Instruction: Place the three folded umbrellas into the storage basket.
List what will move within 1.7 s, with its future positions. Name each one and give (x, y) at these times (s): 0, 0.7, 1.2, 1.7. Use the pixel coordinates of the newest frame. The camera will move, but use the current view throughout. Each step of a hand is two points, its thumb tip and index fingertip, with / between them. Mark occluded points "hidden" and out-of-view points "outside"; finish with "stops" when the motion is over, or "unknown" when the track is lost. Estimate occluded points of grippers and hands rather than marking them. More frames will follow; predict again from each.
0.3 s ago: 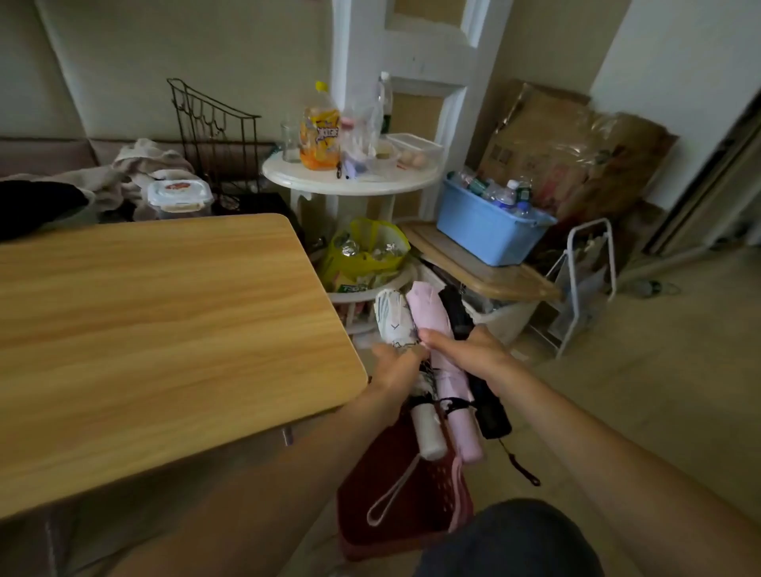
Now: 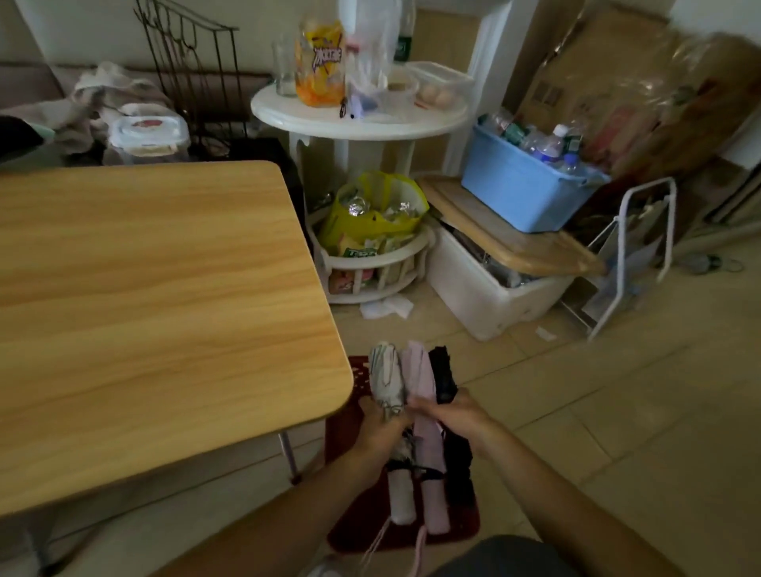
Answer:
white patterned folded umbrella: (394, 428) (361, 461) (353, 464) (351, 465)
pink folded umbrella: (426, 434) (394, 464) (378, 463) (378, 466)
black folded umbrella: (453, 432) (415, 452) (397, 459) (402, 461)
left hand: (417, 409)/(387, 399) (367, 453)/(351, 431) (376, 466)/(356, 428) (371, 487)/(368, 442)
right hand: (403, 395)/(430, 392) (390, 463)/(413, 445) (377, 449)/(400, 420) (378, 473)/(382, 426)

